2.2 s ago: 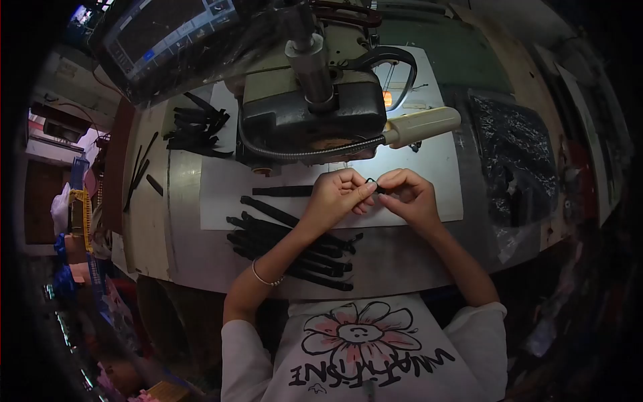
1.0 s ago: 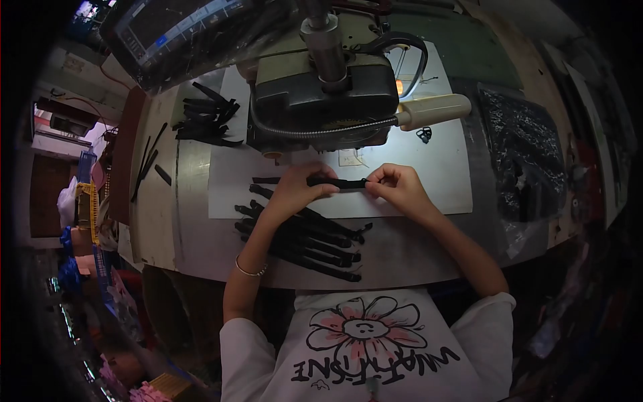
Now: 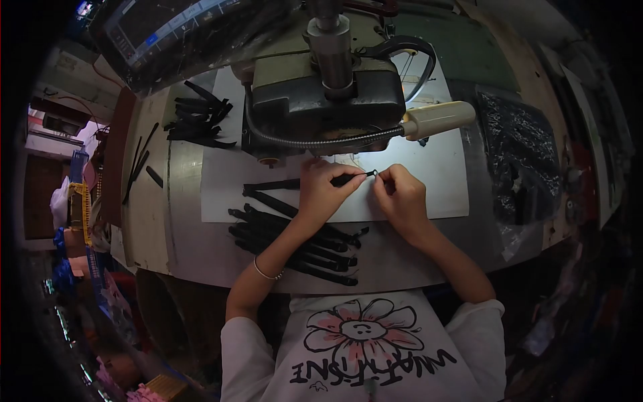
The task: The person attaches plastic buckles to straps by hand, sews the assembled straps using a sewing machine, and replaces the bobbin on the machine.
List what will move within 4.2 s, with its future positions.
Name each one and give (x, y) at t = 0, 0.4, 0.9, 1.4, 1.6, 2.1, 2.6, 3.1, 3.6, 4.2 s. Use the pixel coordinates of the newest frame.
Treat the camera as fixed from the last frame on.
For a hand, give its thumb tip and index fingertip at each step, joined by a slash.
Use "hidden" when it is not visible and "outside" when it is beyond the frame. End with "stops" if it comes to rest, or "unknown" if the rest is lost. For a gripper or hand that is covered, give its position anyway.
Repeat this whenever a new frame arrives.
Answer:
right hand: (377, 180)/(385, 182) (371, 184)/(377, 184) (374, 183)/(378, 181) (371, 187)/(377, 185) (371, 186)/(375, 185) (372, 184)/(378, 184) (369, 188)/(375, 187) stops

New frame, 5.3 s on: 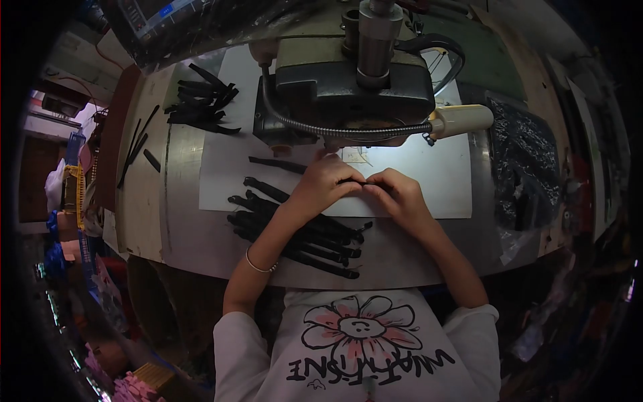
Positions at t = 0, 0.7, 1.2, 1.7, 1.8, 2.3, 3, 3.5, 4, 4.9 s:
black fabric strap: (300, 169) (289, 154) (295, 152) (301, 150) hidden hidden hidden hidden (322, 170) (335, 161)
black plastic buckle: (364, 183) hidden hidden hidden hidden hidden hidden hidden (376, 168) (411, 167)
left hand: (359, 190)/(358, 180) (338, 157)/(346, 146) (339, 162)/(356, 150) (341, 161)/(358, 149) (339, 161)/(363, 149) (325, 170)/(363, 155) (323, 174)/(359, 159) (342, 165)/(351, 151) (360, 177)/(357, 170) (389, 173)/(388, 172)
right hand: (371, 187)/(372, 182) (366, 146)/(374, 148) (371, 145)/(379, 132) (372, 147)/(377, 142) (373, 149)/(378, 144) (373, 149)/(375, 141) (374, 149)/(377, 143) (373, 154)/(378, 146) (377, 166)/(375, 170) (414, 161)/(411, 155)

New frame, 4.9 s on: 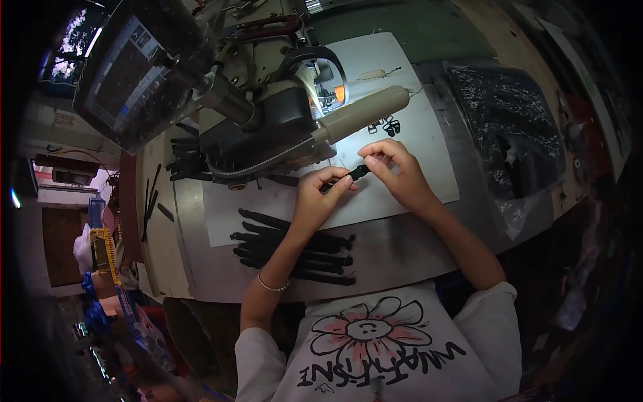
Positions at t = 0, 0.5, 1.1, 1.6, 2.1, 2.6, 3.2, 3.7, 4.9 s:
black fabric strap: (299, 182) (302, 186) (302, 198) (313, 191) (312, 190) (288, 194) (288, 195) (288, 198) (276, 201)
black plastic buckle: (365, 169) (372, 186) hidden hidden (246, 206) (246, 204) (246, 203) (248, 206) (236, 209)
black plastic buckle: hidden hidden hidden hidden hidden (355, 175) (374, 185) (364, 179) (346, 178)
left hand: (350, 179)/(351, 179) (358, 203)/(353, 192) (294, 284)/(295, 274) (261, 207)/(258, 194) (304, 202)/(305, 192) (344, 178)/(344, 175) (337, 188)/(335, 182) (343, 196)/(338, 182) (341, 186)/(336, 182)
right hand: (367, 162)/(366, 156) (365, 168)/(359, 174) (295, 200)/(306, 195) (376, 158)/(378, 148) (369, 130)/(369, 127) (366, 174)/(359, 171) (377, 188)/(377, 189) (366, 182)/(367, 181) (351, 187)/(354, 182)

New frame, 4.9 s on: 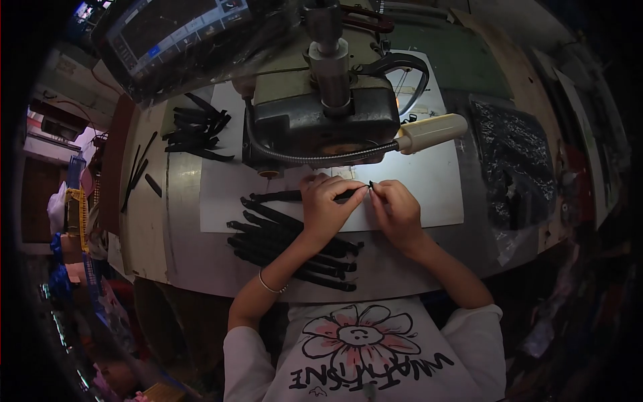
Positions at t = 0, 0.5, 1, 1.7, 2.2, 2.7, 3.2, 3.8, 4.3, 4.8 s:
black fabric strap: (298, 196) (293, 194) (300, 194) (293, 197) (294, 197) (283, 186) (281, 183) (287, 180) (296, 176) (294, 171)
black plastic buckle: (253, 197) (249, 196) (253, 194) (250, 201) (250, 200) (246, 198) (245, 197) (247, 198) (246, 195) (246, 182)
black plastic buckle: (371, 185) (368, 187) (368, 189) (364, 195) (363, 195) (354, 168) hidden hidden hidden hidden
left hand: (363, 192)/(358, 187) (355, 191)/(350, 186) (358, 195)/(355, 191) (356, 204)/(351, 193) (355, 203)/(350, 195) (333, 179)/(337, 171) (326, 181)/(344, 168) (329, 179)/(346, 166) (320, 192)/(350, 173) (319, 191)/(347, 170)
right hand: (374, 195)/(379, 190) (374, 195)/(377, 190) (375, 195)/(375, 190) (370, 197)/(367, 195) (367, 197)/(369, 192) (356, 166)/(360, 170) (358, 163)/(369, 164) (361, 165)/(362, 157) stops

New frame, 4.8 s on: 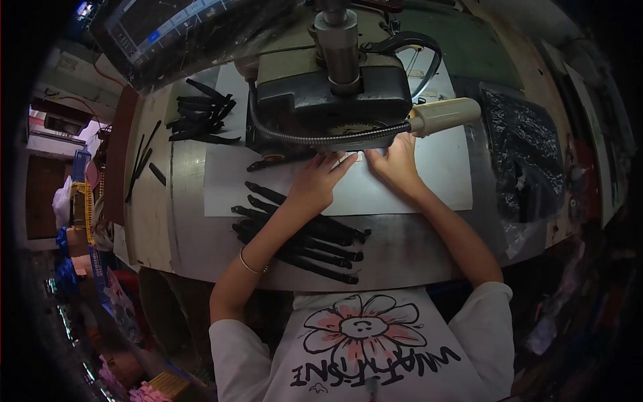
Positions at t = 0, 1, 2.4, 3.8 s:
black fabric strap: (300, 156) (340, 151) (337, 165) (356, 167)
black plastic buckle: hidden (446, 164) (426, 150) (443, 132)
left hand: (325, 177)/(355, 156) (326, 178)/(349, 157) (397, 166)/(399, 164) (420, 138)/(424, 138)
right hand: (368, 149)/(371, 142) (367, 160)/(370, 151) (411, 166)/(415, 162) (434, 125)/(428, 120)

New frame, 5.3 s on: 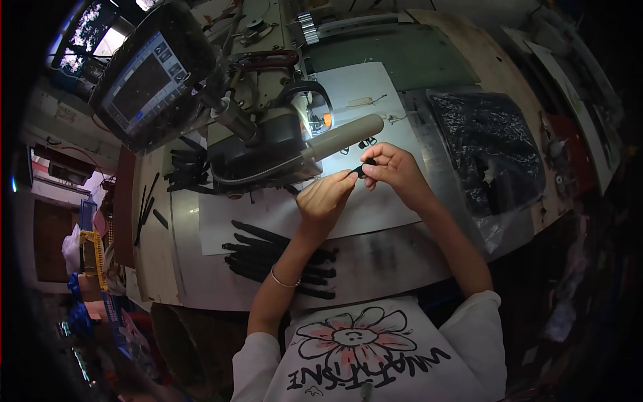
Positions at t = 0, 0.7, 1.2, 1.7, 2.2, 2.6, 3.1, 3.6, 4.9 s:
black fabric strap: (347, 176) (356, 176) (297, 228) (304, 242) stops
black plastic buckle: (370, 163) (367, 168) (356, 244) (352, 265) (354, 252) stops
left hand: (354, 182)/(352, 178) (352, 186)/(353, 180) (336, 256)/(338, 243) (295, 247)/(296, 230) (298, 258)/(293, 233) (249, 224)/(248, 214) (191, 186)/(186, 180) (256, 220)/(255, 210) (323, 204)/(324, 206)
right hand: (366, 168)/(362, 161) (364, 176)/(360, 172) (338, 126)/(333, 110) (324, 128)/(322, 111) (455, 289)/(451, 280) (528, 388)/(497, 391) (349, 125)/(343, 101) (338, 123)/(329, 115) (330, 204)/(329, 208)

